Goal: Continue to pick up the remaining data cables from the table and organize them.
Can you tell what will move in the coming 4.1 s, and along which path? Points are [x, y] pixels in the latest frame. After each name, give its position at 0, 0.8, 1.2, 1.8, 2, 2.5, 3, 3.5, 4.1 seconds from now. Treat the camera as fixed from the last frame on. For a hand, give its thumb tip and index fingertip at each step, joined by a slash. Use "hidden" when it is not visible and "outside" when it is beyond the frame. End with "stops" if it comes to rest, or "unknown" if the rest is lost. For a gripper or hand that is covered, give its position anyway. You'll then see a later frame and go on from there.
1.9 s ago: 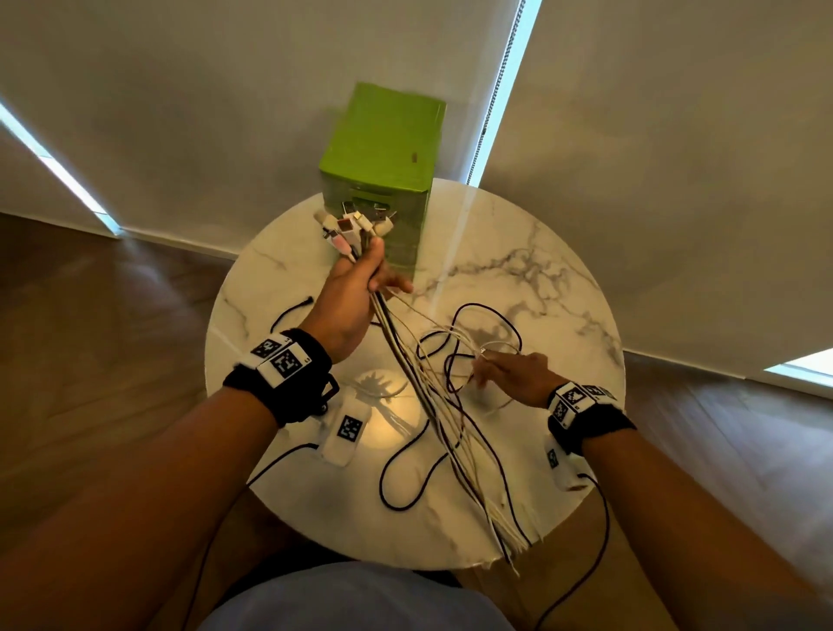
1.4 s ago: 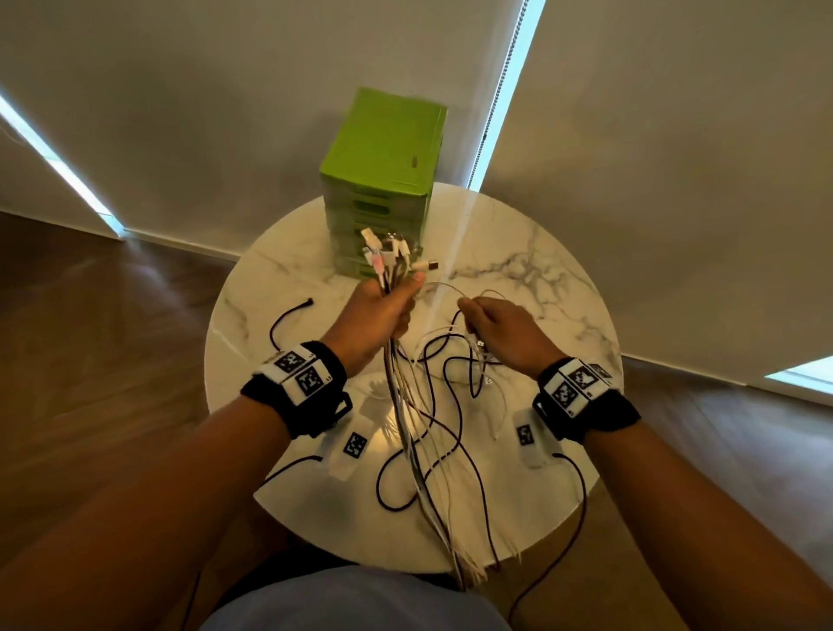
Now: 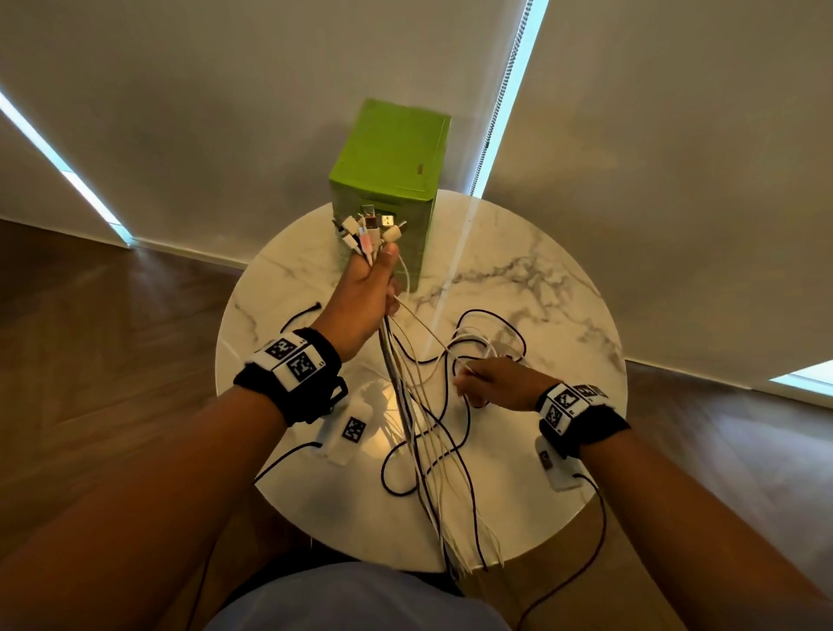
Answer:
bundle of data cables: [391, 358] [406, 380] [384, 366] [400, 377] [455, 390] [589, 482] [646, 501] [621, 477] [600, 467]
thin white data cable: [453, 356] [446, 328] [472, 345] [506, 308] [540, 359] [633, 479] [709, 506] [716, 500] [664, 495]
left hand: [391, 246]/[398, 248] [450, 286]/[450, 306] [399, 261]/[395, 274] [423, 268]/[417, 283] [497, 286]/[493, 298] [673, 421]/[672, 424] [735, 442]/[725, 454] [690, 402]/[682, 427] [669, 397]/[660, 425]
right hand: [455, 380]/[463, 397] [440, 311]/[443, 339] [479, 361]/[477, 377] [486, 353]/[477, 350] [534, 424]/[518, 406] [610, 512]/[609, 473] [697, 508]/[689, 509] [740, 561]/[725, 571] [704, 431]/[695, 403]

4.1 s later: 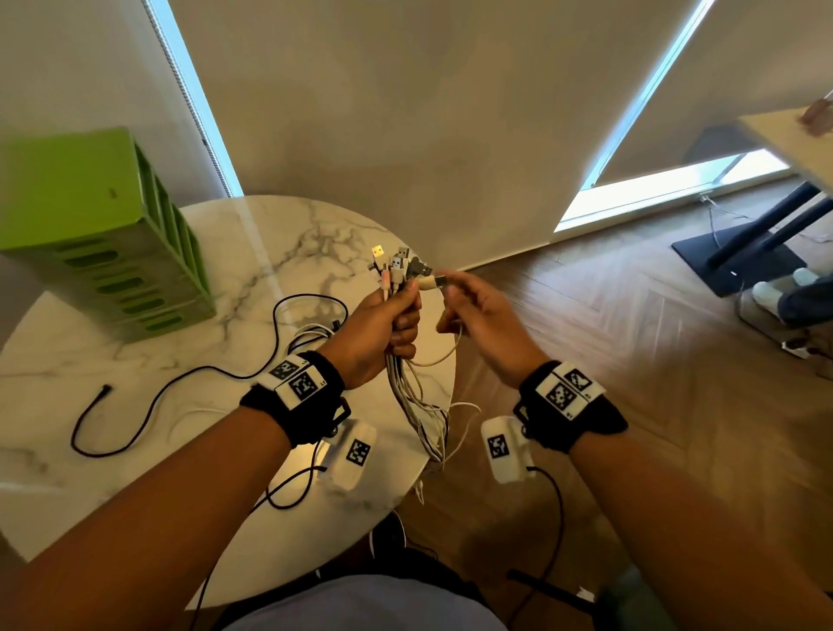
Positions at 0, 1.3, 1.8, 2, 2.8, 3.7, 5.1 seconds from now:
bundle of data cables: [396, 364] [420, 336] [321, 366] [268, 377] outside outside outside
white data cable: [302, 336] hidden hidden hidden hidden hidden [149, 439]
left hand: [413, 281]/[415, 305] [452, 304]/[453, 302] [328, 361]/[334, 307] [309, 431]/[326, 391] outside outside outside
right hand: [449, 291]/[437, 274] [412, 361]/[417, 361] [291, 350]/[292, 366] [222, 354]/[233, 355] outside outside [148, 445]/[149, 441]

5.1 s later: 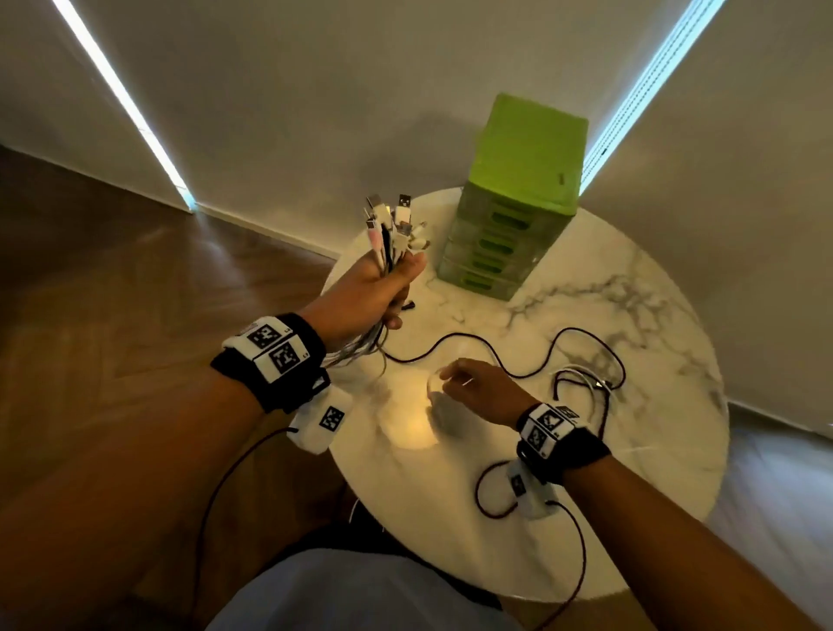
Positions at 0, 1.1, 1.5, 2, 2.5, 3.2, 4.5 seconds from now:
bundle of data cables: [384, 306] [418, 340] [459, 358] [497, 364] [513, 378] [528, 353] [488, 320]
white data cable: [449, 384] [479, 372] [536, 369] [586, 366] [586, 370] [659, 309] [502, 404]
left hand: [423, 259]/[404, 280] [462, 352]/[454, 352] [478, 386]/[492, 377] [529, 380]/[528, 376] [547, 391]/[545, 389] [567, 359]/[563, 362] [519, 301]/[523, 324]
right hand: [445, 387]/[442, 382] [467, 350]/[469, 335] [571, 395]/[573, 390] [630, 381]/[618, 371] [574, 416]/[571, 412] [693, 306]/[681, 289] [518, 331]/[499, 341]

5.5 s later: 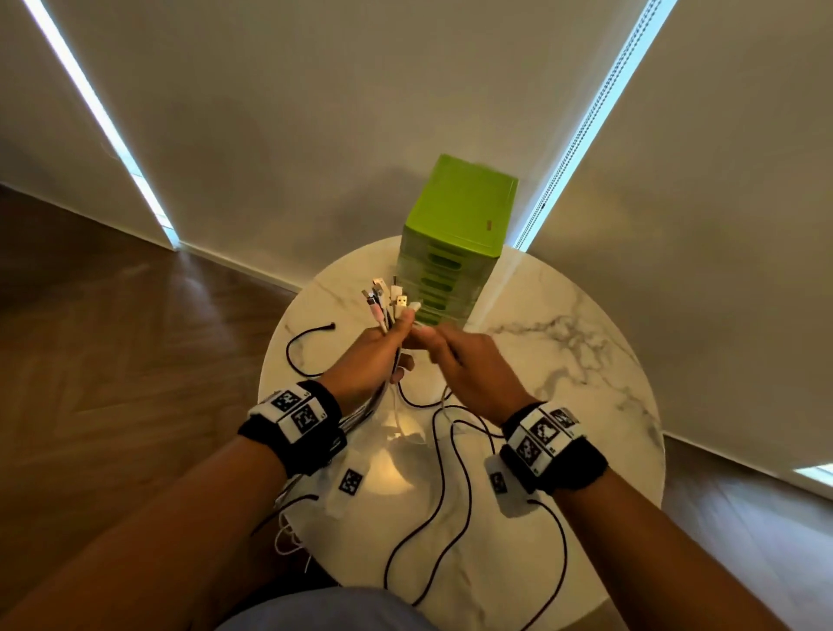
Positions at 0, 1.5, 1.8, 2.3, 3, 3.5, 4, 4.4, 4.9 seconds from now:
bundle of data cables: [389, 332] [367, 304] [304, 285] [112, 354] [69, 379] [86, 407] [89, 385] [121, 368] [141, 365]
white data cable: [396, 397] [419, 357] [399, 360] [210, 405] [206, 398] [148, 441] [158, 444] hidden hidden
left hand: [409, 306]/[432, 343] [391, 286]/[416, 310] [326, 263]/[343, 284] [157, 305]/[159, 323] [99, 331]/[131, 354] [103, 336]/[120, 382] [61, 304]/[98, 338] [131, 324]/[166, 319] [168, 326]/[126, 258]
right hand: [428, 332]/[418, 343] [429, 371]/[420, 390] [417, 377]/[420, 380] [243, 435]/[242, 434] [205, 447]/[210, 453] [141, 364]/[140, 334] [206, 423]/[180, 435] [123, 406]/[114, 353] [146, 355]/[114, 361]

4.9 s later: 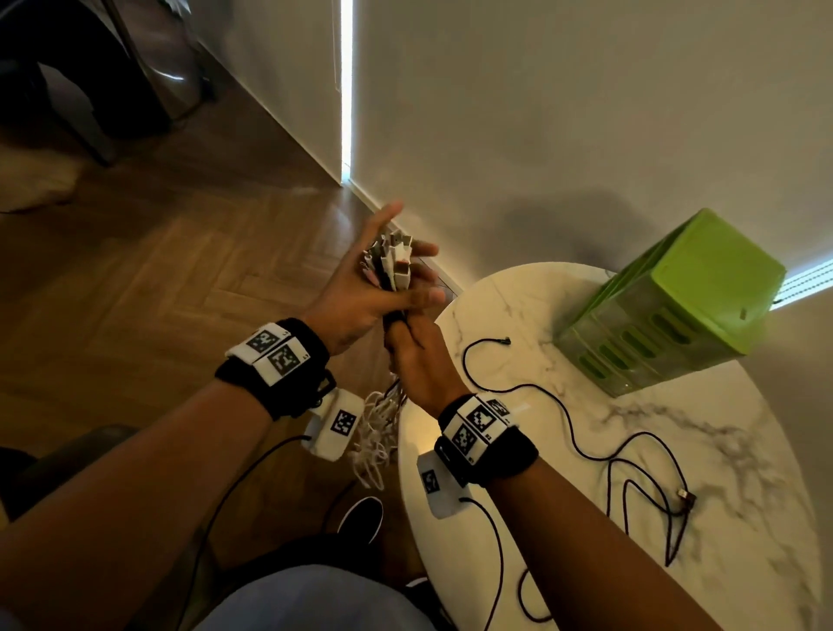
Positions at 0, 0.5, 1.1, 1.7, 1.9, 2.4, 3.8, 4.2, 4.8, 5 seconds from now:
bundle of data cables: [392, 325] [441, 335] [427, 335] [472, 365] [487, 381] [525, 393] [685, 462] [704, 451] [634, 370] [608, 347]
black data cable: [612, 459] [612, 459] [612, 459] [612, 459] [612, 459] [612, 459] [653, 496] [645, 511] [603, 487] [592, 505]
left hand: [433, 303]/[413, 221] [449, 340]/[445, 248] [408, 293]/[396, 292] [482, 332]/[504, 344] [524, 354]/[542, 369] [581, 377]/[556, 392] [738, 467]/[712, 467] [773, 461]/[738, 475] [682, 331]/[684, 341] [661, 266]/[660, 298]
right hand: [393, 316]/[381, 316] [421, 329]/[417, 350] [460, 317]/[463, 344] [457, 383]/[462, 377] [455, 403]/[461, 391] [463, 400]/[468, 410] [812, 487]/[817, 487] [733, 481]/[726, 474] [634, 492]/[605, 514] [597, 518]/[590, 550]

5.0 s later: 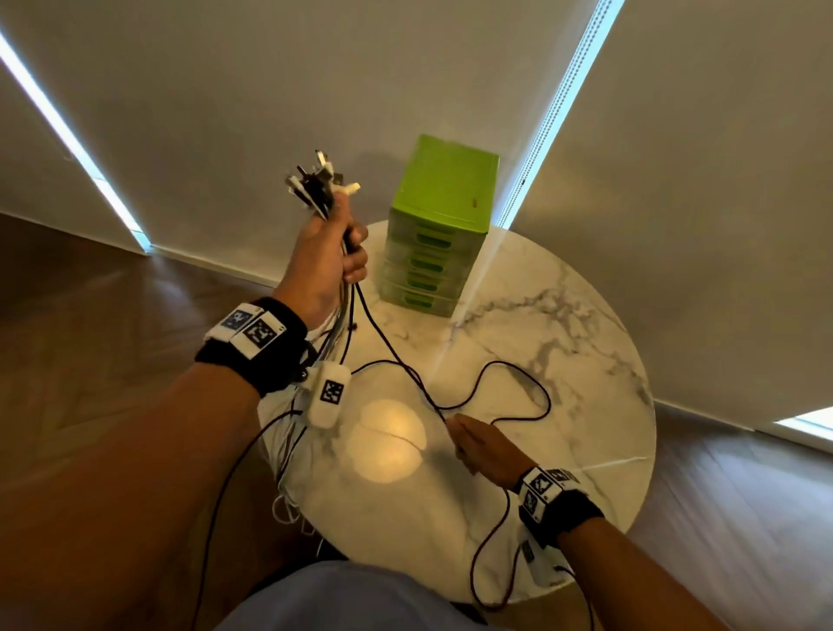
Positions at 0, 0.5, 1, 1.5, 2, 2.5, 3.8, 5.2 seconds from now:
bundle of data cables: [344, 280] [402, 296] [357, 272] [402, 295] [329, 268] [393, 296] [384, 287] [520, 326]
black data cable: [442, 411] [489, 332] [436, 389] [453, 359] [417, 390] [426, 367] [406, 358] [568, 371]
left hand: [341, 194]/[354, 221] [422, 270]/[434, 301] [359, 196]/[369, 223] [420, 272]/[427, 304] [326, 203]/[337, 214] [419, 276]/[423, 312] [407, 272]/[411, 301] [554, 319]/[537, 340]
right hand: [446, 419]/[454, 446] [419, 311]/[408, 285] [434, 403]/[451, 437] [436, 277]/[428, 304] [421, 400]/[432, 430] [429, 295]/[415, 321] [399, 324]/[390, 333] [561, 385]/[554, 393]

